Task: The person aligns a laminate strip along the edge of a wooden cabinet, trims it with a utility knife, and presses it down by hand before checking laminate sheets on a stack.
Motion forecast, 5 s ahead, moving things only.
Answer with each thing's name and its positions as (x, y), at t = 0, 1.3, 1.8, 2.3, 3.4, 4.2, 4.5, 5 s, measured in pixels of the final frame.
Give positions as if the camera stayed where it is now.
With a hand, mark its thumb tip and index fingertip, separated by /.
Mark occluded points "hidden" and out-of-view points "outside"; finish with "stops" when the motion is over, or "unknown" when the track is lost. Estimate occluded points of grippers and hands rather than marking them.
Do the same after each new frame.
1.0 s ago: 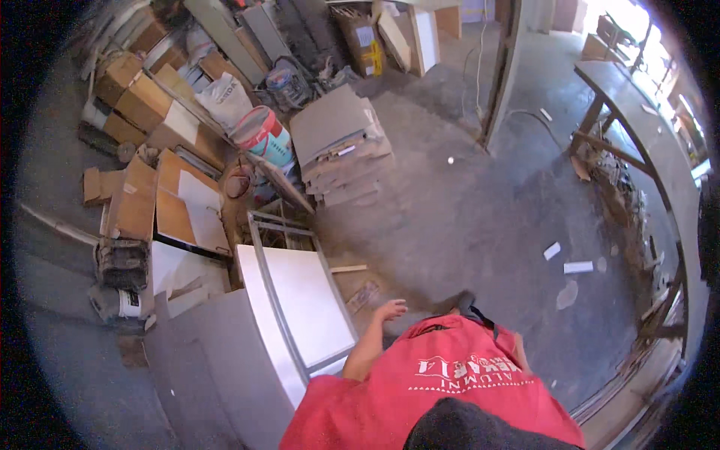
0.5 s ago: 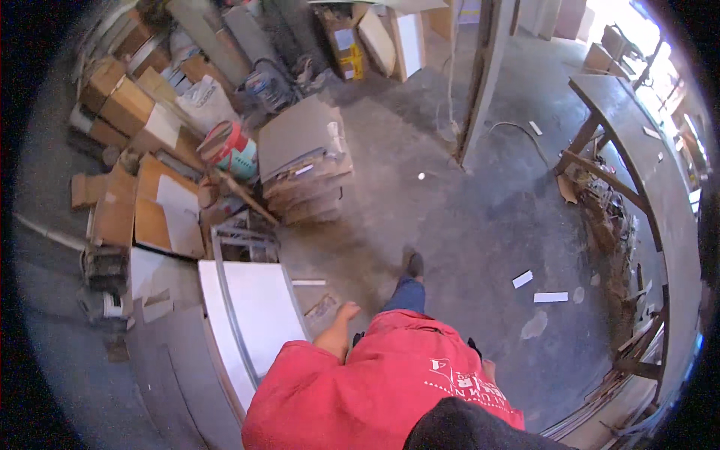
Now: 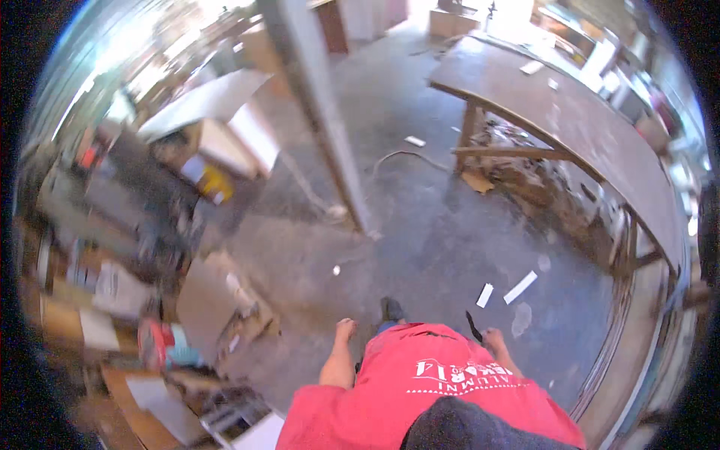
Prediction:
left hand: (356, 324)/(355, 322) (362, 168)/(364, 173) (333, 96)/(334, 97) (334, 108)/(332, 109) (360, 40)/(359, 44) (440, 40)/(441, 41) (487, 44)/(489, 47) (488, 46)/(486, 47)
right hand: (479, 335)/(483, 336) (438, 159)/(441, 164) (415, 133)/(417, 138) (407, 81)/(409, 82) (405, 55)/(405, 60) (443, 63)/(443, 67) (463, 62)/(461, 64) (535, 78)/(534, 79)

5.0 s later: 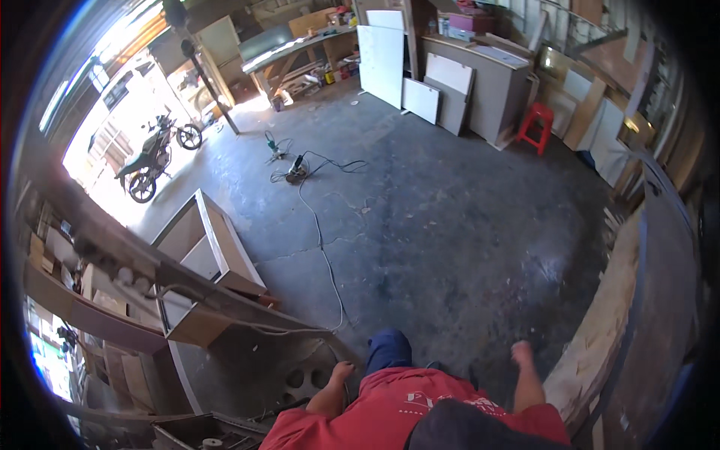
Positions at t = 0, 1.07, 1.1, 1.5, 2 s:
left hand: (357, 371)/(353, 370) (348, 180)/(347, 185) (350, 177)/(350, 182) (351, 160)/(351, 163) (321, 104)/(320, 107)
right hand: (513, 348)/(512, 350) (447, 179)/(451, 179) (445, 166)/(448, 167) (401, 98)/(401, 100) (387, 112)/(388, 115)

